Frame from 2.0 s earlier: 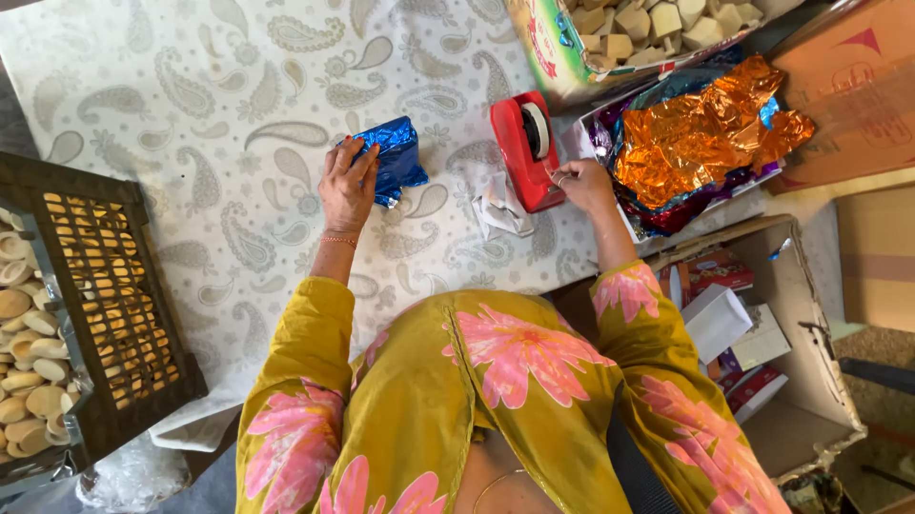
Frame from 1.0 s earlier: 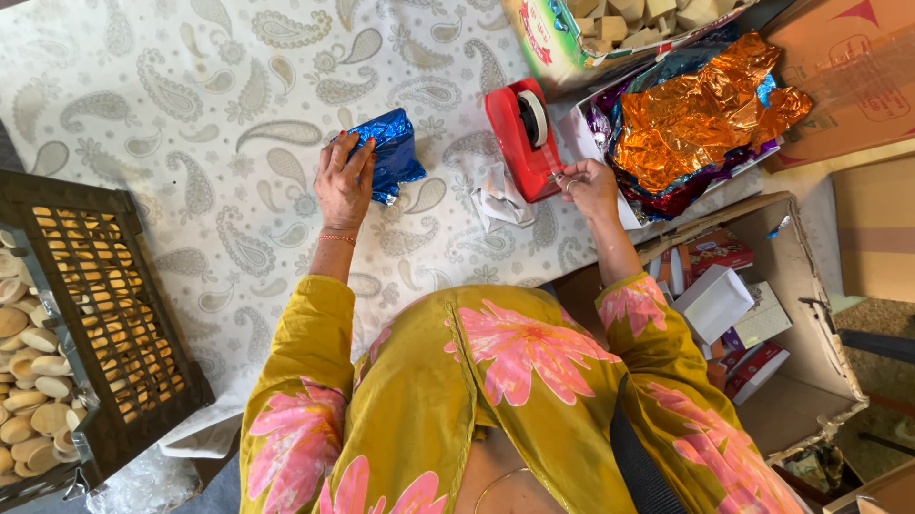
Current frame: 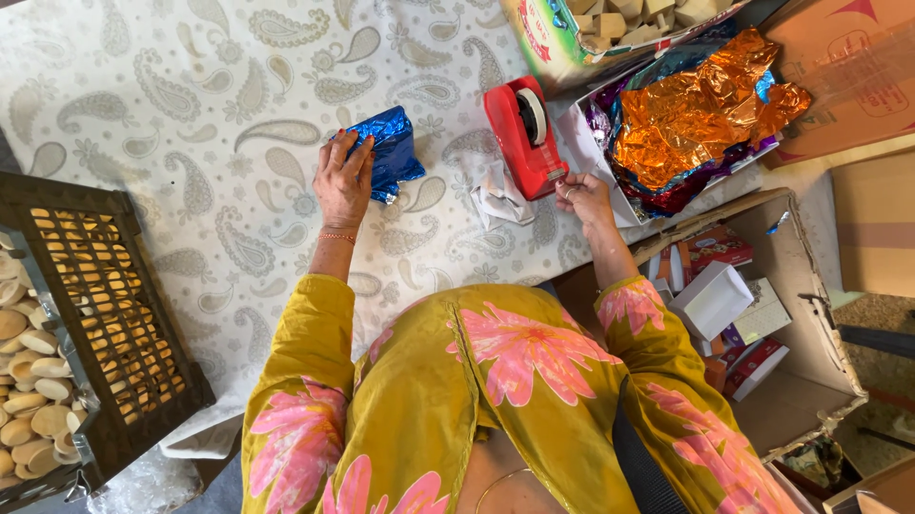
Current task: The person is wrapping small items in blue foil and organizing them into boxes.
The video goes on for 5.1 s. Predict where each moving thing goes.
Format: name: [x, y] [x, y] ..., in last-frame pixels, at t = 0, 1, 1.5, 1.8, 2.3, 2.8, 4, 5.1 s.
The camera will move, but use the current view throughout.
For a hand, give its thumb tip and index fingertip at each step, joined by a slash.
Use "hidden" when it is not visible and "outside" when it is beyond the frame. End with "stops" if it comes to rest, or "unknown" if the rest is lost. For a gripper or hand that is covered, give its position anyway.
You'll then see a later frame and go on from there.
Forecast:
small box wrapped in blue foil: [383, 148] [383, 148] [383, 154] [381, 154] [384, 149] [384, 149] [376, 150] [365, 139]
left hand: [371, 153]/[371, 138] [370, 152]/[369, 139] [370, 157]/[370, 141] [369, 156]/[368, 143] [372, 159]/[370, 142] [373, 159]/[368, 142] [374, 162]/[368, 148] [338, 176]/[325, 175]
right hand: [559, 183]/[563, 181] [561, 182]/[558, 188] [562, 186]/[562, 191] [542, 197]/[539, 196] [388, 138]/[392, 147] [391, 140]/[400, 149] [439, 164]/[441, 176] [396, 182]/[397, 173]

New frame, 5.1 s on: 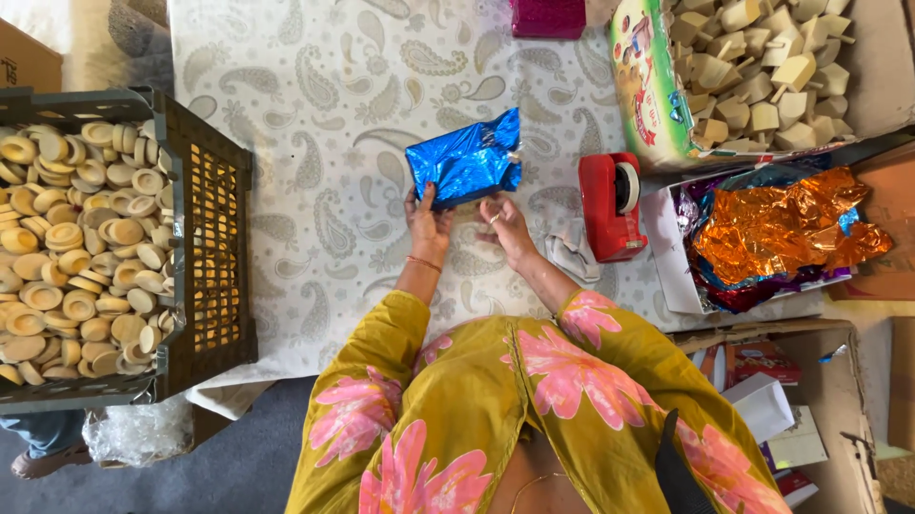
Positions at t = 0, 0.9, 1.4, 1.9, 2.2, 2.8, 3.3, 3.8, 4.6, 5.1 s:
small box wrapped in blue foil: [463, 161] [479, 182] [489, 205] [499, 206] [498, 206] [493, 203] [494, 208] [493, 199] [486, 199] [487, 193]
left hand: [430, 185]/[416, 182] [454, 221]/[419, 206] [462, 186]/[461, 160] [481, 214]/[491, 174] [492, 199]/[486, 182] [477, 167]/[471, 146] [495, 255]/[500, 208] [492, 217]/[490, 211] [480, 183]/[469, 159] [466, 213]/[444, 184]
right hand: [483, 204]/[484, 198] [498, 207]/[513, 180] [508, 224]/[509, 181] [507, 228]/[510, 176] [507, 227]/[511, 175] [509, 220]/[528, 181] [516, 225]/[528, 187] [507, 222]/[519, 176] [496, 227]/[521, 174] [506, 214]/[520, 157]

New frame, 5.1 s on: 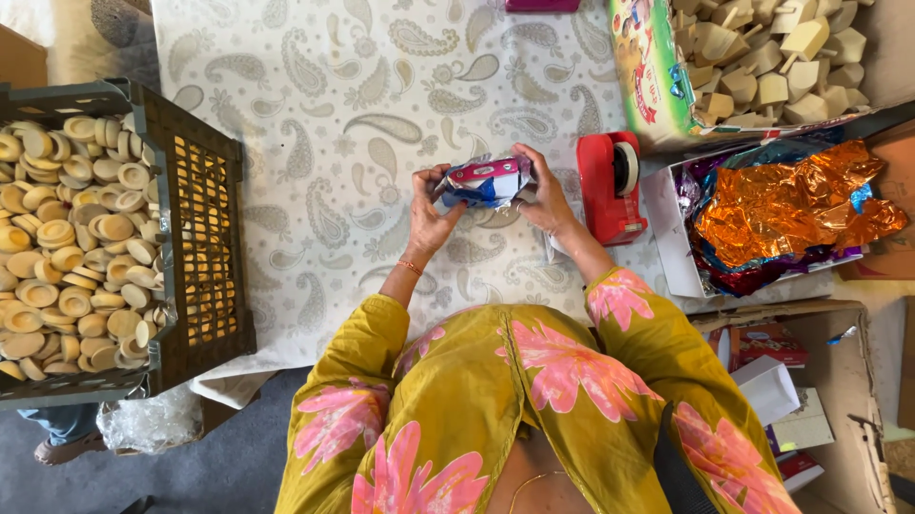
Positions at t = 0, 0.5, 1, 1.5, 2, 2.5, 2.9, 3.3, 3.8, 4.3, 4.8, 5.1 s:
small box wrapped in blue foil: [485, 184] [476, 188] [482, 190] [483, 187] [484, 188] [478, 192] [469, 194] [477, 191] [479, 192] [478, 194] [465, 196] [484, 198]
left hand: [464, 205]/[440, 177] [467, 206]/[443, 172] [460, 206]/[441, 184] [463, 206]/[449, 182] [467, 213]/[470, 190] [465, 212]/[450, 172] [469, 217]/[450, 166] [468, 210]/[449, 163] [469, 212]/[453, 162] [456, 215]/[446, 169] [460, 207]/[438, 154] [450, 213]/[440, 184]
right hand: [505, 205]/[517, 146] [484, 211]/[488, 184] [532, 194]/[535, 172] [522, 207]/[506, 181] [513, 210]/[498, 186] [504, 211]/[499, 186] [467, 226]/[471, 201] [464, 231]/[468, 199] [464, 218]/[471, 208] [500, 187]/[501, 157] [462, 185]/[460, 180] [559, 180]/[551, 173]

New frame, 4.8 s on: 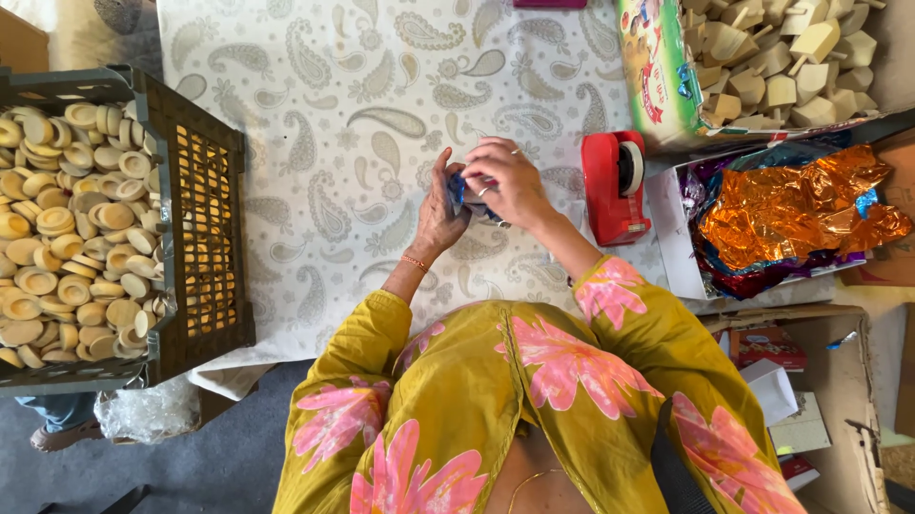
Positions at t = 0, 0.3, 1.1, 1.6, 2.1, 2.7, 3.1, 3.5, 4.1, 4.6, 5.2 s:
small box wrapped in blue foil: [473, 193] [491, 195] [487, 188] [496, 189] [498, 186] [490, 186] stops
left hand: [467, 203]/[446, 149] [456, 209]/[448, 179] [469, 213]/[458, 167] [511, 212]/[484, 188] [510, 208]/[505, 205] [476, 214]/[469, 190] [478, 202]/[474, 191] [485, 194]/[455, 157] [487, 193]/[474, 174] [480, 194]/[483, 175] [468, 197]/[475, 169]
right hand: [470, 181]/[469, 176] [568, 180]/[561, 173] [518, 202]/[509, 187] [524, 204]/[517, 173] [514, 209]/[527, 160] [513, 210]/[513, 183] [505, 209]/[509, 185] [502, 197]/[512, 172] [498, 194]/[505, 169] [498, 191]/[501, 170] [506, 193]/[499, 181]

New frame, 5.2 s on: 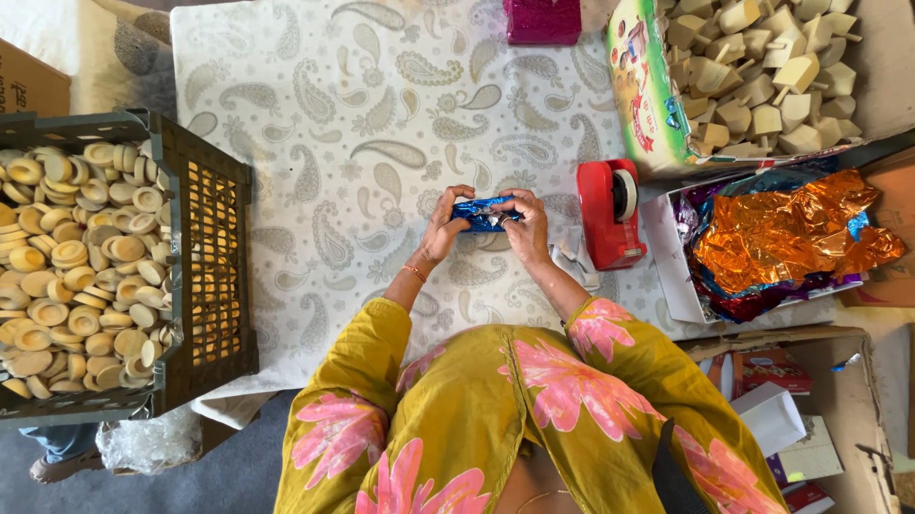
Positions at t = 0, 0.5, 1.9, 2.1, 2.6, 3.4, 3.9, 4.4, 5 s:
left hand: [464, 225]/[471, 199] [465, 222]/[469, 208] [480, 219]/[476, 207] [479, 219]/[477, 208] [481, 217]/[481, 208] [476, 233]/[482, 216] [479, 230]/[484, 216] [478, 229]/[484, 216] [471, 228]/[485, 217]
right hand: [501, 221]/[494, 209] [501, 219]/[494, 209] [493, 216]/[514, 200] [494, 219]/[503, 210] [495, 219]/[497, 210] [494, 221]/[493, 209] [509, 217]/[513, 189] [507, 218]/[504, 204] [495, 226]/[489, 205]

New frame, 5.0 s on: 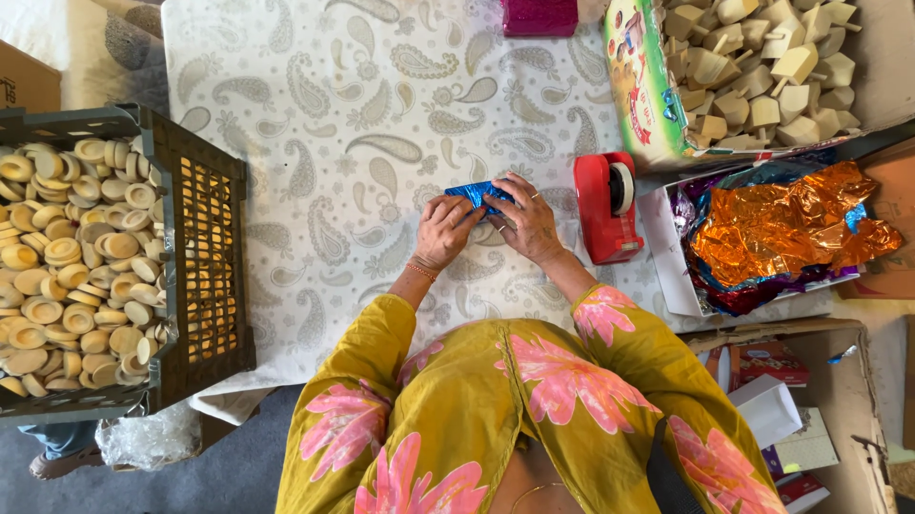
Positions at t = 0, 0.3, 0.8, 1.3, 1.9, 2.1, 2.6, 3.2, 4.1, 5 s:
left hand: [467, 220]/[481, 210] [469, 223]/[481, 213] [479, 217]/[479, 210] [477, 217]/[461, 170] [479, 207]/[454, 174] [478, 208]/[453, 179] [479, 212]/[454, 186] stops
right hand: [491, 218]/[485, 197] [492, 217]/[486, 197] [492, 217]/[484, 195] [491, 217]/[484, 196] [495, 206]/[494, 175] [505, 208]/[510, 175] [547, 207]/[550, 191] [647, 227]/[650, 224] [625, 237]/[628, 234] [630, 240]/[629, 234]

